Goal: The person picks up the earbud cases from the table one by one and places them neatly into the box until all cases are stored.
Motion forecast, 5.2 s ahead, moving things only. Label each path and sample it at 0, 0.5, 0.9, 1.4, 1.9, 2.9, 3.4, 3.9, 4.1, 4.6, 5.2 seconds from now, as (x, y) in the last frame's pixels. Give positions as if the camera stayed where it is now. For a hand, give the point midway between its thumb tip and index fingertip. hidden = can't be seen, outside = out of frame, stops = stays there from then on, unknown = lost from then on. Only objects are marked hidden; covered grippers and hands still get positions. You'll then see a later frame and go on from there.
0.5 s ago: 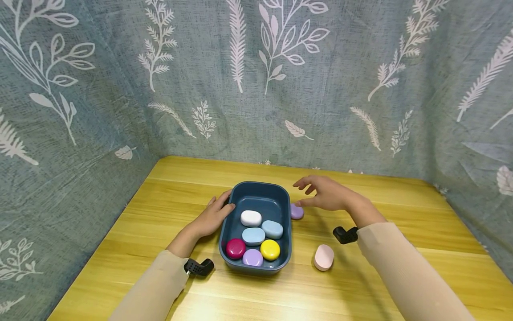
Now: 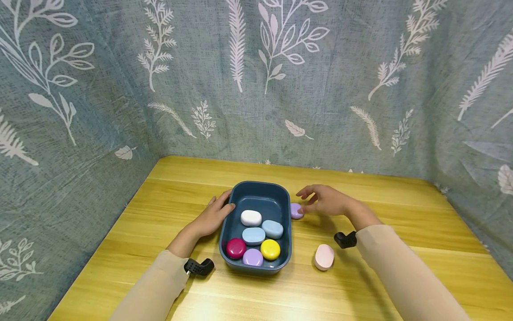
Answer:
round purple earbud case: (297, 210) (297, 210) (296, 210) (297, 210) (298, 206) (299, 195) (293, 192) (284, 193) (280, 194) (276, 197) (274, 204)
right hand: (302, 202) (298, 207) (297, 209) (297, 209) (299, 206) (300, 194) (294, 192) (285, 193) (282, 194) (278, 198) (276, 204)

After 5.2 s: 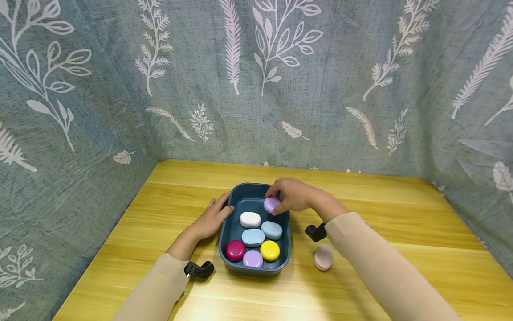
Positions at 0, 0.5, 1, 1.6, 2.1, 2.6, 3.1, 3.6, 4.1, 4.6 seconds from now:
right hand: (274, 205) (272, 209) (272, 211) (273, 212) (273, 211) (275, 206) (280, 204) (295, 207) (314, 219) (321, 237)

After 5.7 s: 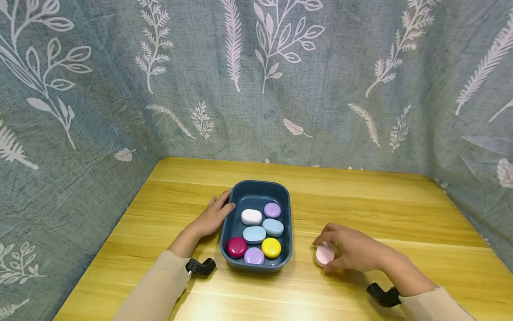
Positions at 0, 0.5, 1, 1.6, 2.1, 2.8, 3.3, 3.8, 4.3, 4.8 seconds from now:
pale pink earbud case: (325, 254) (325, 253) (325, 248) (323, 234) (313, 223) (305, 211) (303, 205) (298, 201) (289, 197) (282, 194)
right hand: (321, 254) (321, 253) (322, 247) (322, 234) (312, 222) (304, 212) (302, 207) (296, 201) (290, 197) (283, 195)

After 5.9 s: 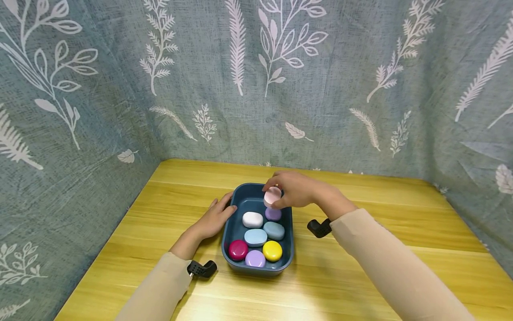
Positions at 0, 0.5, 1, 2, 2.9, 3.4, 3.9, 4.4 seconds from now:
pale pink earbud case: (273, 197) (267, 197) (264, 199) (260, 201) (259, 203) stops
right hand: (273, 198) (268, 199) (265, 199) (261, 202) (261, 205) (260, 206) (260, 207) (259, 203)

